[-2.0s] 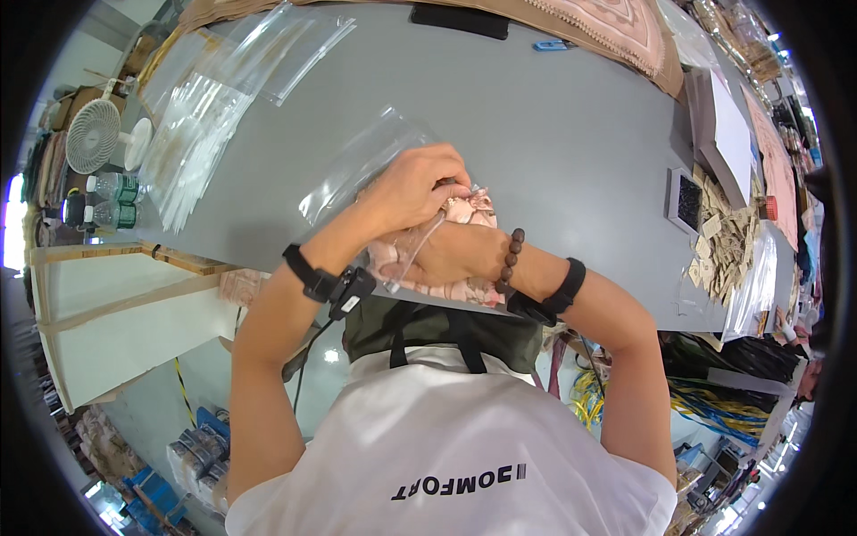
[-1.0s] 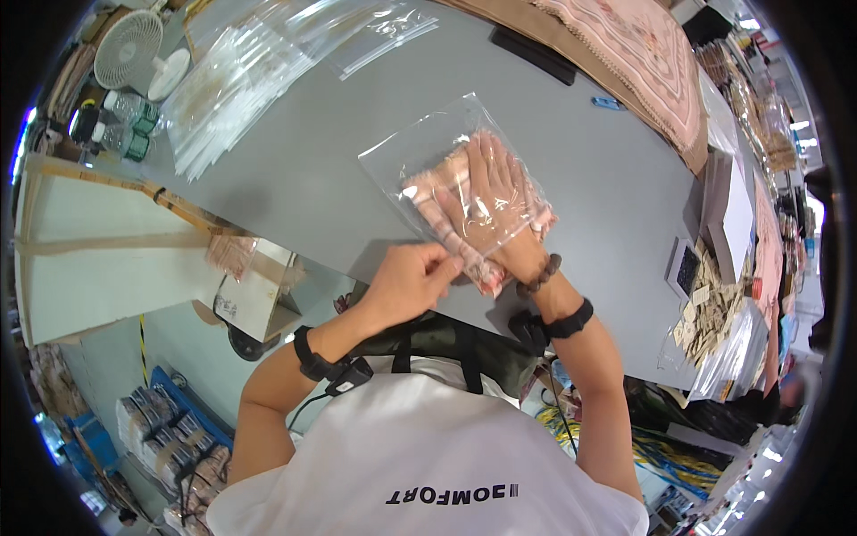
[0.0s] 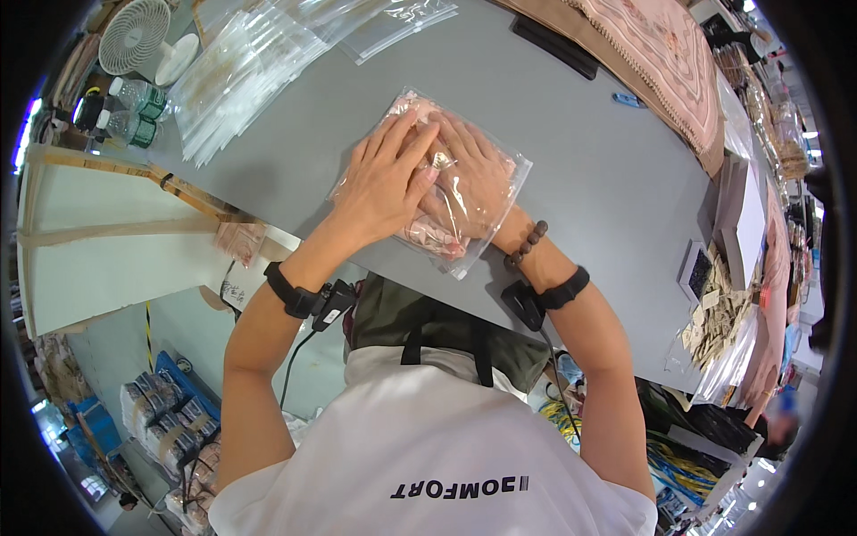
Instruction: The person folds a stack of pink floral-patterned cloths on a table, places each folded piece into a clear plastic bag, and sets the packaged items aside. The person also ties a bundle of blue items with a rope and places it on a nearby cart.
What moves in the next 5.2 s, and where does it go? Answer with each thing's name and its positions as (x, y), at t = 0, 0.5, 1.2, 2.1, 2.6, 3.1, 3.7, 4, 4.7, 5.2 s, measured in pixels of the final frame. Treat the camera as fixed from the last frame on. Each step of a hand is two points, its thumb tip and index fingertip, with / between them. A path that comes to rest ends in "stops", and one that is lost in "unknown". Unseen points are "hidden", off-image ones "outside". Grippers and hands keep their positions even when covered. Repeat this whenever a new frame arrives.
pink floral cloth: (431, 177) (434, 187) (412, 216) (216, 244) (247, 248) stops
clear plastic bag: (434, 180) (436, 187) (414, 216) (216, 244) (247, 248) stops
pink floral cloth: (663, 54) (663, 54) (663, 54) (663, 54) (663, 54) outside (657, 13) (667, 20) outside (627, 24)
left hand: (430, 167)/(434, 125) (441, 200)/(441, 144) (423, 300)/(429, 316) (251, 246)/(250, 248) (214, 255)/(208, 249) (379, 54)/(394, 32) (625, 45)/(614, 39) (633, 20)/(621, 18) outside outside
right hand: (424, 181)/(432, 128) (453, 255)/(463, 162) (440, 295)/(439, 310) (526, 257)/(525, 255) (614, 145)/(613, 148) (656, 88)/(658, 91) (665, 72)/(665, 76) (678, 101)/(686, 92) (758, 274)/(764, 267) (716, 201)/(721, 176)

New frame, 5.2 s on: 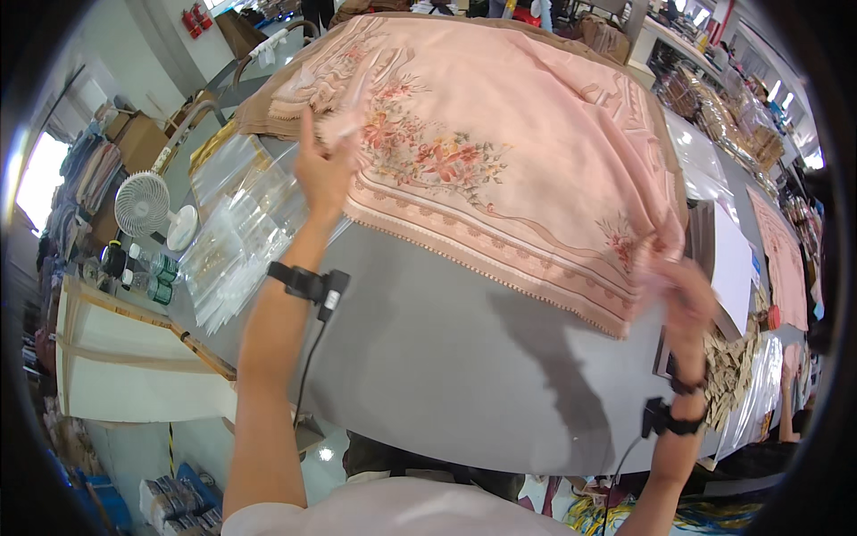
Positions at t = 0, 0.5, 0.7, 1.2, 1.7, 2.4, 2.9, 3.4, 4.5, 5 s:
pink floral cloth: (509, 167) (557, 185) (585, 200) (556, 373) (537, 289) (487, 331) (472, 325) (468, 357) (467, 365) (512, 380)
left hand: (350, 146)/(307, 120) (483, 221)/(474, 168) (447, 224)/(452, 201) (193, 188)/(191, 163) (111, 120)/(129, 74) (316, 286)/(313, 278) (333, 217)/(335, 212) (359, 252)/(347, 241) (318, 356)/(306, 335) (501, 411)/(504, 393)
right hand: (666, 287)/(661, 263) (531, 228)/(524, 207) (724, 218)/(728, 196) unknown

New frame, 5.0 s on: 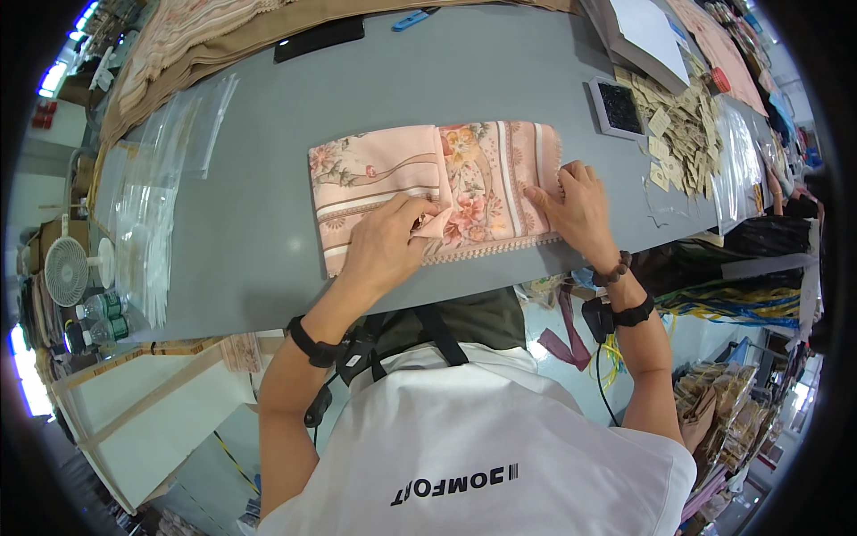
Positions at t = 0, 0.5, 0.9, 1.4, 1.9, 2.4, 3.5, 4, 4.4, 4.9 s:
pink floral cloth: (435, 194) (395, 198) (369, 204) (438, 187) (471, 164) (471, 164) (472, 194) (422, 203) (381, 225) (373, 198)
clear plastic bag: (188, 123) (188, 123) (188, 123) (185, 132) (262, 167) (307, 174) (323, 180) (318, 223) (332, 194) (349, 186)
left hand: (436, 229)/(429, 209) (396, 195)/(380, 165) (325, 211)/(313, 184) (218, 130)/(222, 125) (306, 207)/(306, 201) (276, 253)/(272, 247) (381, 199)/(375, 174) (341, 155)/(332, 143) (324, 225)/(316, 222) (377, 262)/(379, 275)
right hand: (532, 192)/(558, 186) (435, 193)/(425, 156) (354, 213)/(329, 181) (427, 199)/(421, 146) (347, 215)/(337, 184) (302, 232)/(302, 223) (435, 192)/(415, 169) (377, 228)/(357, 191) (329, 256)/(315, 209) (334, 209)/(332, 143)

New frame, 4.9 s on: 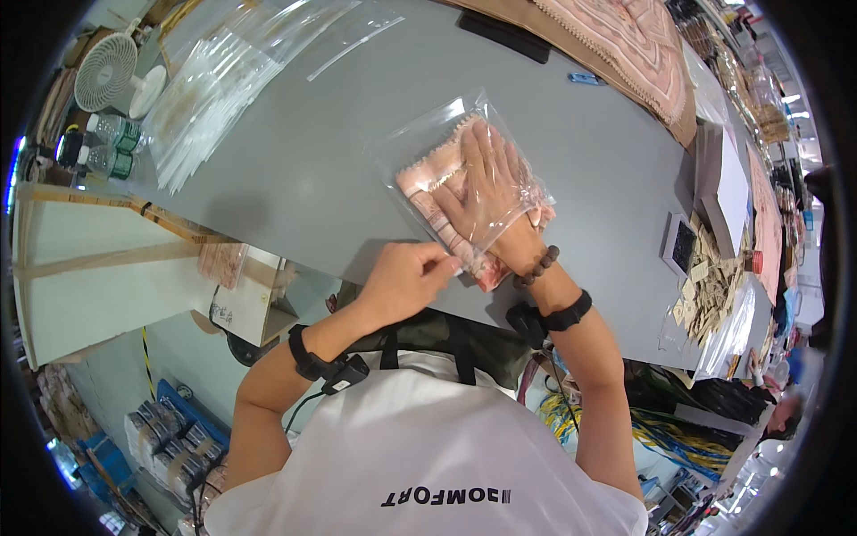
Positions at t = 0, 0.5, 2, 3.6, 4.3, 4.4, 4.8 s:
pink floral cloth: (471, 201) (443, 192) (410, 219) (220, 263) stops
clear plastic bag: (455, 177) (446, 194) (412, 221) (220, 263) stops
pink floral cloth: (629, 40) (629, 40) (629, 40) (629, 40) outside outside outside
left hand: (457, 261)/(445, 272) (419, 184)/(419, 145) (407, 315)/(411, 324) (213, 291)/(209, 287) (505, 61)/(515, 57) (529, 64)/(538, 60) (572, 28)/(564, 22)
right hand: (440, 190)/(475, 133) (411, 205)/(432, 141) (444, 296)/(447, 311) (534, 199)/(535, 202) (623, 60)/(624, 64) (626, 59)/(627, 64) (621, 44)/(629, 41)

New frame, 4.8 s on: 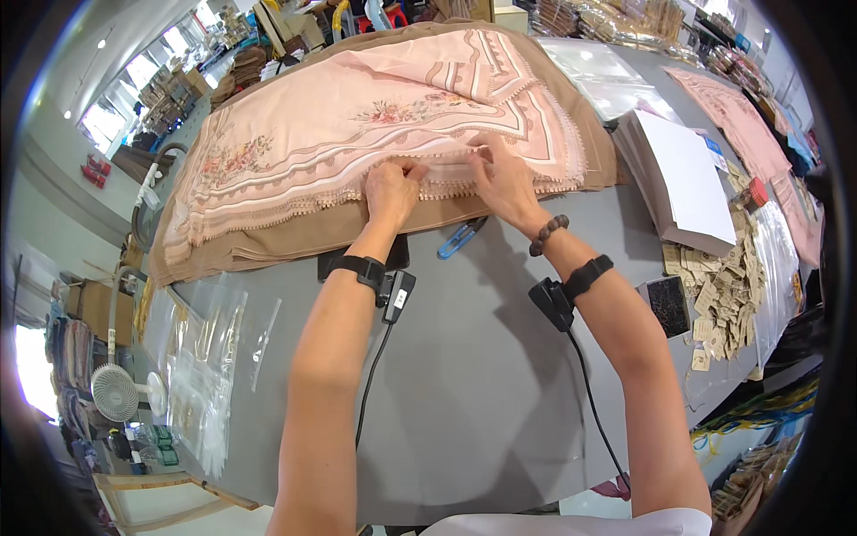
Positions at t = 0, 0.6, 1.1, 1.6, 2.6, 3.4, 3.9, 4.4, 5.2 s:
pink floral cloth: (368, 127) (378, 124) (321, 172) (284, 295) outside (426, 459) (434, 405) (435, 464) (438, 483)
left hand: (421, 172)/(413, 170) (377, 141)/(389, 145) (304, 178)/(299, 177) (198, 293)/(203, 286) (122, 392)/(116, 359) (302, 495)/(300, 479) (273, 296)/(271, 294) (278, 381)/(274, 370) (306, 464)/(302, 457)
right hand: (467, 157)/(475, 140) (507, 159)/(487, 137) (664, 240)/(656, 216) (713, 252)/(705, 233) (723, 252)/(700, 204) (613, 448)/(609, 439) (560, 216)/(563, 216) (593, 302)/(592, 290) (608, 402)/(611, 385)

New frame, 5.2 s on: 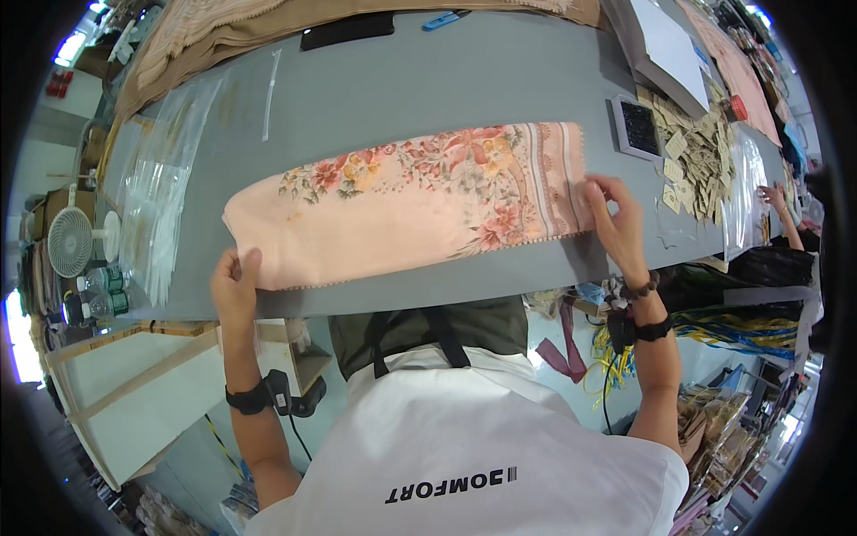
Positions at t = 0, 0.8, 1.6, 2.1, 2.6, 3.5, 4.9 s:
pink floral cloth: (408, 204) (436, 196) (551, 89) (558, 50) stops
pink floral cloth: (201, 20) (201, 20) (201, 20) outside outside outside outside
left hand: (256, 255)/(252, 250) (433, 190)/(421, 157) (361, 149)/(362, 126) (411, 25)/(416, 16) outside outside (199, 50)/(199, 54)
right hand: (583, 196)/(585, 181) (493, 177)/(484, 152) (544, 88)/(549, 65) outside outside outside (585, 30)/(576, 3)

